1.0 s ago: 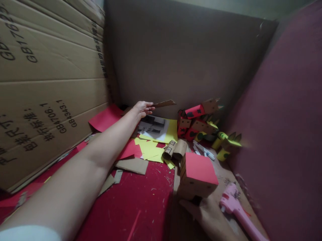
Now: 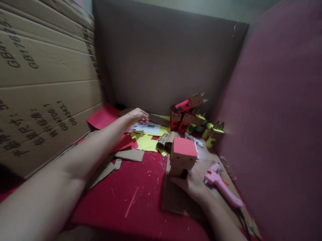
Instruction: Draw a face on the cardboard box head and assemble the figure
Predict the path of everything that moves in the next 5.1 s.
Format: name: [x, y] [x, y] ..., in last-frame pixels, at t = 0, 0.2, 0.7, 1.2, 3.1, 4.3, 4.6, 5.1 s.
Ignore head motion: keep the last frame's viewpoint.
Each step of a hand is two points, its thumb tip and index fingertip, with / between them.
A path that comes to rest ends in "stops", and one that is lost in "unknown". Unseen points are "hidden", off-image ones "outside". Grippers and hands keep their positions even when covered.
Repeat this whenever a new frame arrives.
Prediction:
cardboard box-head figure with red top: [183, 158] [181, 156] [182, 155] [182, 153] [167, 149] [162, 153] stops
white marker with pink tip: hidden hidden hidden hidden hidden [221, 204] [219, 223] outside
small white marker cap: hidden hidden hidden hidden hidden [188, 188] [177, 208] outside
left hand: [149, 114]/[149, 115] [151, 129]/[151, 129] [155, 148]/[154, 145] [153, 152]/[152, 147] [169, 169]/[170, 158] [156, 178]/[156, 164] [177, 221]/[177, 204] outside

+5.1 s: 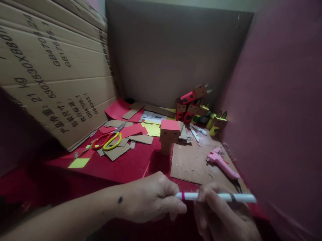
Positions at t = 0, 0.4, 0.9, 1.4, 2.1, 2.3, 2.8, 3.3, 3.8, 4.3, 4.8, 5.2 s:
white marker with pink tip: [217, 197] [228, 167] [191, 139] [189, 141] [196, 140] [188, 149] [189, 153] stops
small white marker cap: [178, 196] [148, 143] hidden hidden hidden hidden hidden hidden hidden hidden hidden hidden
left hand: [188, 211]/[170, 222] [153, 149]/[146, 156] [158, 145]/[161, 133] [173, 145]/[177, 128] [174, 138]/[172, 122] [173, 141]/[171, 126] [173, 144]/[173, 129] [173, 145]/[171, 130] stops
right hand: [211, 185]/[206, 201] [213, 158]/[208, 158] [177, 143]/[185, 133] [175, 142]/[181, 133] [186, 130]/[186, 128] [178, 140]/[179, 137] [178, 142]/[178, 140] stops

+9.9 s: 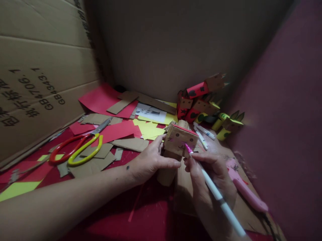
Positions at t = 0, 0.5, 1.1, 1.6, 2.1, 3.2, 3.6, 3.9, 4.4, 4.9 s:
white marker with pink tip: [214, 189] [214, 190] [221, 191] [217, 190] [216, 191] [214, 193] [213, 192] [211, 191] [208, 190] [216, 192]
right hand: [190, 159]/[192, 159] [189, 162]/[191, 160] [198, 160]/[199, 159] [193, 162]/[194, 160] [192, 162]/[192, 161] [191, 164]/[192, 160] [190, 164]/[192, 161] [189, 166]/[190, 161] [187, 166]/[188, 160] [192, 161]/[194, 162]

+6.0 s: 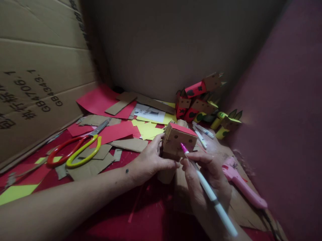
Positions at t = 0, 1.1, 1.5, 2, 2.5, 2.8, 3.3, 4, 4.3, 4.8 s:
cardboard box-head figure with red top: [177, 149] [175, 149] [173, 148] [174, 148] [175, 148] [175, 148] [167, 134] [166, 134] [168, 136] [177, 147]
white marker with pink tip: [208, 189] [215, 192] [219, 190] [214, 188] [212, 187] [211, 189] [219, 172] [213, 164] [212, 160] [214, 153]
left hand: [183, 164]/[175, 137] [181, 164]/[176, 139] [180, 160]/[176, 138] [180, 162]/[177, 138] [182, 164]/[175, 138] [181, 163]/[175, 138] [172, 149]/[166, 124] [172, 150]/[170, 126] [172, 152]/[170, 129] [178, 169]/[180, 141]
right hand: [186, 165]/[188, 160] [191, 164]/[192, 161] [197, 160]/[200, 156] [190, 161]/[192, 159] [189, 161]/[190, 159] [189, 163]/[190, 159] [201, 152]/[202, 147] [198, 148]/[201, 141] [197, 147]/[201, 139] [199, 150]/[203, 132]

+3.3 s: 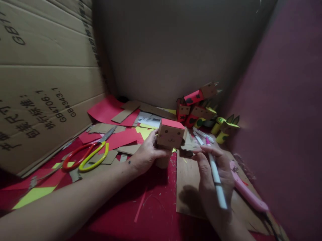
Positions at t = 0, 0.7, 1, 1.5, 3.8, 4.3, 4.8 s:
cardboard box-head figure with red top: [169, 140] [168, 140] [169, 141] [177, 151] stops
white marker with pink tip: [215, 173] [211, 166] [210, 163] [210, 155] [205, 156] [206, 156] [226, 159]
left hand: [173, 153]/[168, 131] [173, 154]/[171, 132] [173, 156]/[171, 135] [179, 171]/[181, 146] unknown
right hand: [199, 155]/[200, 150] [197, 152]/[199, 146] [196, 150]/[199, 144] [197, 153]/[200, 137] [184, 154]/[192, 137] [183, 159]/[192, 137] [224, 149]/[214, 142]

